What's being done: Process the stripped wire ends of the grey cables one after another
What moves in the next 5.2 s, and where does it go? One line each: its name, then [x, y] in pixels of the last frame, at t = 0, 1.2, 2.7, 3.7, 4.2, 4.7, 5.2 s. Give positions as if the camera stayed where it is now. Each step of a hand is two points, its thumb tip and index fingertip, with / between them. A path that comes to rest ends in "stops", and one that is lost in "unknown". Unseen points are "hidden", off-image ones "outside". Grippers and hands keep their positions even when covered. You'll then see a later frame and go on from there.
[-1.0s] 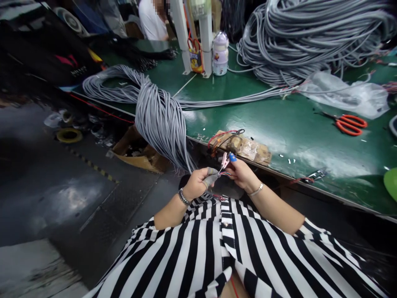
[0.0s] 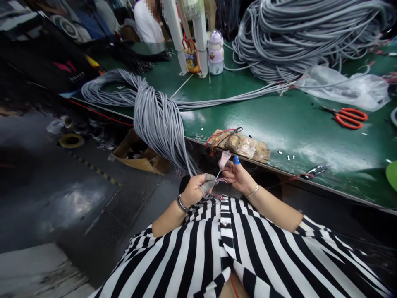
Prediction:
grey cable with stripped end: hidden hidden [223, 129] [250, 197] [199, 185] [212, 187] [197, 179]
left hand: [214, 182]/[214, 187] [217, 119]/[217, 112] [200, 130]/[206, 125] [240, 195]/[241, 189] [199, 191]/[198, 195] [217, 195]/[213, 195] [197, 180]/[200, 186]
right hand: [233, 157]/[225, 166] [266, 139]/[262, 149] [263, 143]/[261, 145] [263, 143]/[262, 146] [235, 179]/[230, 176] [223, 188]/[222, 191] [230, 187]/[226, 180]

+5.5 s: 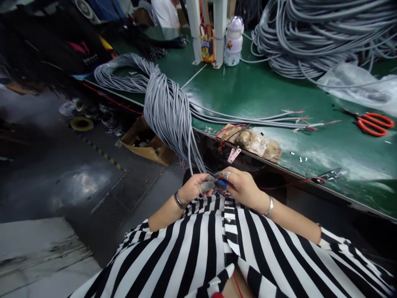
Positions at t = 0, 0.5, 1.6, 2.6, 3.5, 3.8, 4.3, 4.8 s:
grey cable with stripped end: [212, 180] [210, 180] [222, 165] [212, 178] hidden hidden hidden hidden
grey cable with stripped end: hidden hidden hidden hidden [252, 110] [248, 149] [212, 177] [211, 179]
left hand: [214, 184]/[212, 189] [214, 183]/[215, 185] [226, 166]/[225, 167] [213, 179]/[215, 177] [228, 109]/[224, 105] [236, 146]/[230, 145] [213, 187]/[209, 194] [212, 187]/[211, 188]
right hand: [224, 183]/[217, 180] [247, 176]/[247, 180] [237, 147]/[233, 157] [246, 152]/[235, 166] [258, 154]/[257, 159] [254, 158]/[255, 164] [229, 178]/[227, 176] [219, 177]/[221, 179]

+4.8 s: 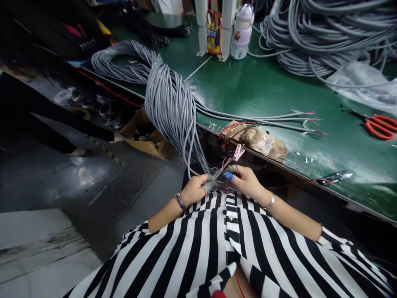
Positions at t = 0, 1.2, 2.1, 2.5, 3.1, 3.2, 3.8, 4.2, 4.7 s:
grey cable with stripped end: [215, 176] [216, 182] [220, 175] [215, 177] [216, 187] [219, 190] [224, 162] [227, 162] [225, 167]
left hand: [216, 185]/[213, 186] [215, 186]/[215, 186] [216, 182]/[218, 180] [216, 179]/[216, 181] [217, 188]/[215, 192] [219, 192]/[219, 193] [225, 163]/[225, 163] [229, 162]/[227, 163] [227, 168]/[225, 170]
right hand: [224, 175]/[225, 177] [233, 185]/[238, 189] [227, 171]/[232, 176] [239, 165]/[242, 172] [228, 180]/[230, 187] [232, 172]/[237, 180] [244, 149]/[240, 159] [246, 144]/[240, 157] [250, 145]/[239, 158]

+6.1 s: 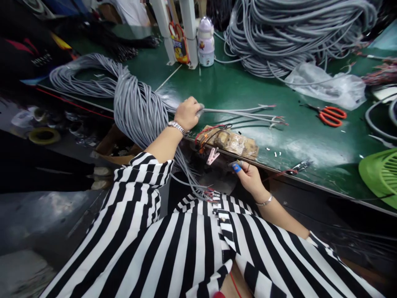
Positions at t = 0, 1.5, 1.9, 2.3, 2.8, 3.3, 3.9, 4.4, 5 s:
grey cable with stripped end: [226, 112] [202, 184] [191, 176] [202, 184] [202, 187] [199, 165] [203, 168] [199, 182] [196, 188]
thin dark pick tool: hidden hidden [221, 180] [227, 173] [235, 163] hidden hidden hidden hidden
left hand: [201, 110]/[201, 108] [206, 190]/[204, 190] [193, 178]/[198, 183] [204, 186]/[203, 183] [202, 188]/[203, 184] [200, 168]/[200, 163] [206, 171]/[205, 168] [201, 183]/[201, 179] [198, 184]/[199, 180]
right hand: [233, 166]/[234, 173] [206, 182]/[209, 187] [226, 182]/[231, 186] [218, 173]/[217, 189] [222, 166]/[224, 174] [215, 156]/[215, 163] [219, 147]/[214, 160] [223, 150]/[215, 162] [228, 152]/[218, 166]

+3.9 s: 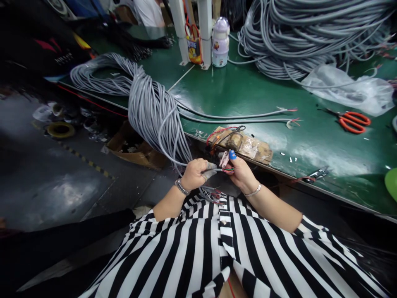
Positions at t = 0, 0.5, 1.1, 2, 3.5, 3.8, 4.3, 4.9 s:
grey cable with stripped end: [214, 170] [210, 184] [206, 189] hidden hidden hidden hidden hidden
grey cable with stripped end: [262, 114] [262, 114] [262, 114] [238, 152] [201, 188] [203, 193] [211, 196] [207, 180]
left hand: [218, 173]/[216, 170] [212, 185]/[212, 181] [208, 186]/[209, 182] [229, 147]/[230, 147] [199, 195]/[201, 194] [200, 202]/[203, 200] [211, 203]/[212, 199] [209, 185]/[209, 180]
right hand: [232, 149]/[225, 163] [236, 153]/[226, 164] [240, 155]/[229, 169] [229, 170]/[229, 174] [212, 195]/[206, 190] [232, 177]/[234, 186] [219, 197]/[221, 201] [235, 155]/[227, 170]

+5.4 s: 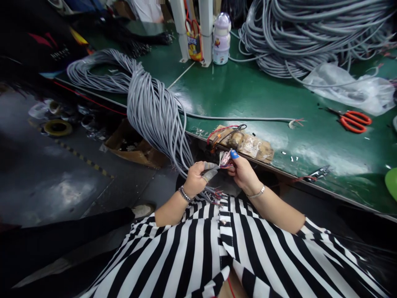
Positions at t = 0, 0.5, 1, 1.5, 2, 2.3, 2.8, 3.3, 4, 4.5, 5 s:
grey cable with stripped end: [214, 167] [216, 172] [208, 191] hidden hidden hidden hidden hidden hidden hidden hidden
grey cable with stripped end: [273, 120] [273, 120] [273, 120] [273, 120] [284, 151] [235, 193] [215, 179] [216, 183] [220, 178] [207, 171] [214, 189]
thin dark pick tool: hidden hidden hidden [260, 169] [255, 169] [251, 167] [246, 168] [241, 169] hidden hidden hidden
left hand: [216, 171]/[217, 168] [218, 175]/[218, 174] [211, 194]/[212, 189] [215, 124]/[218, 114] [244, 143]/[241, 141] [226, 197]/[222, 199] [206, 184]/[205, 188] [211, 189]/[209, 191] [223, 182]/[220, 183] [209, 171]/[209, 174] [215, 188]/[216, 197]
right hand: [233, 151]/[229, 162] [234, 150]/[229, 162] [239, 157]/[229, 170] [250, 166]/[244, 173] [246, 168]/[244, 175] [240, 169]/[238, 175] [229, 178]/[220, 175] [230, 173]/[231, 176] [226, 179]/[228, 182] [229, 183]/[230, 178] [225, 190]/[224, 193]

